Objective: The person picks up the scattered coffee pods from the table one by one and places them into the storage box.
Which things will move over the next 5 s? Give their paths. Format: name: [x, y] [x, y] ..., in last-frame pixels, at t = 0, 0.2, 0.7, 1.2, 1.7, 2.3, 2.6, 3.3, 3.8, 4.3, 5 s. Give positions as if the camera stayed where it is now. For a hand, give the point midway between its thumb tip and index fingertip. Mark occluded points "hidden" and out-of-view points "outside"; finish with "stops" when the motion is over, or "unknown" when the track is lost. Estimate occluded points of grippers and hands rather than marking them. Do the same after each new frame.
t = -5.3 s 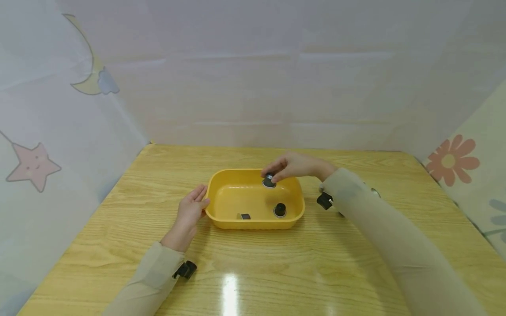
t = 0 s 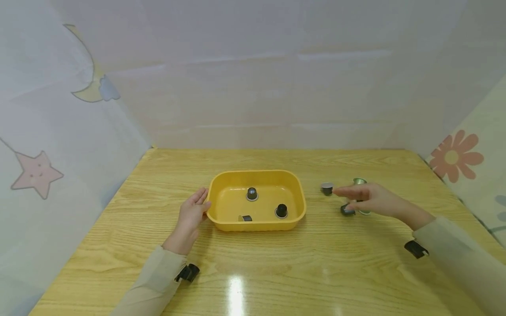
black coffee pod: [347, 210] [347, 210] [347, 210] [347, 212] [345, 213] [345, 209] [343, 203] [332, 192] [322, 185] [308, 184] [290, 184]
right hand: [346, 199] [348, 203] [352, 205] [351, 210] [346, 216] [344, 211] [344, 205] [332, 194] [323, 187] [309, 186] [291, 188]

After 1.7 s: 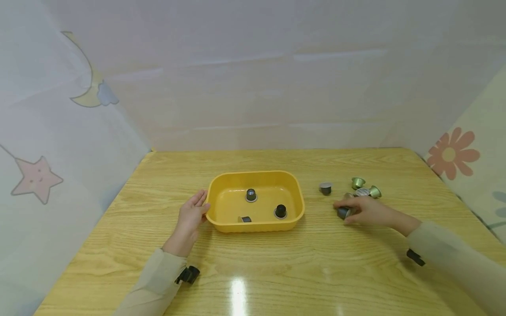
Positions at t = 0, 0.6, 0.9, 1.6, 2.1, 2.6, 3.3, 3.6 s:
black coffee pod: [344, 212] [343, 208] [341, 202] [330, 192] [320, 185] [306, 184] [288, 185] [282, 186]
right hand: [344, 215] [343, 211] [342, 205] [331, 193] [321, 187] [307, 186] [290, 188] [283, 189]

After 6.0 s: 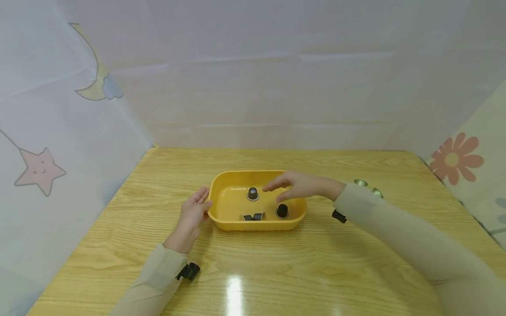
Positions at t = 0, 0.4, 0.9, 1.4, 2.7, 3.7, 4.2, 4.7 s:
black coffee pod: [328, 192] [328, 192] [328, 192] [328, 192] [327, 189] [327, 184] [325, 182] [322, 177]
right hand: [273, 197] [299, 187] [324, 181] [333, 177] [332, 186] [330, 182] [326, 181] [323, 177]

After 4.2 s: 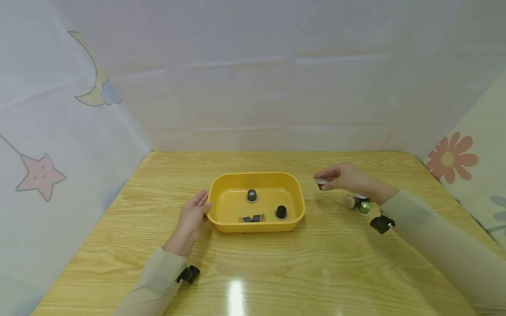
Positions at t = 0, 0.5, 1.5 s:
black coffee pod: [322, 183] [319, 178] [303, 173]
right hand: [323, 182] [320, 178] [304, 172]

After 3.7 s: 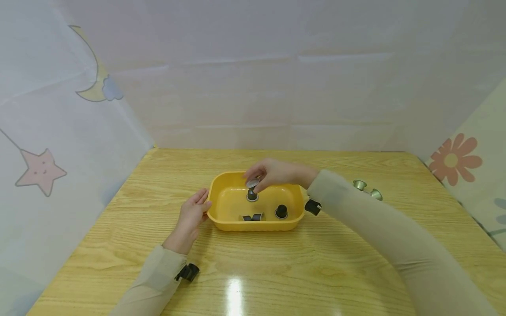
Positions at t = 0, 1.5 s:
black coffee pod: [252, 186] [252, 203]
right hand: [254, 187] [286, 180]

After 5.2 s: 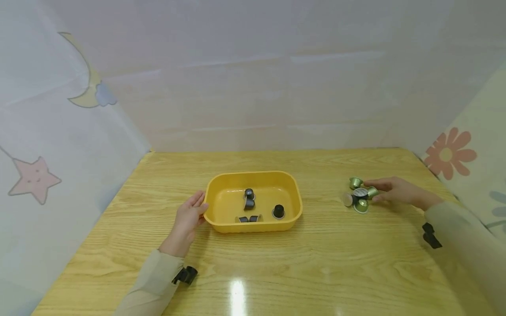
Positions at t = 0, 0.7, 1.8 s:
green metallic coffee pod: [372, 192] [374, 192] [366, 178]
right hand: [374, 191] [379, 192] [371, 176]

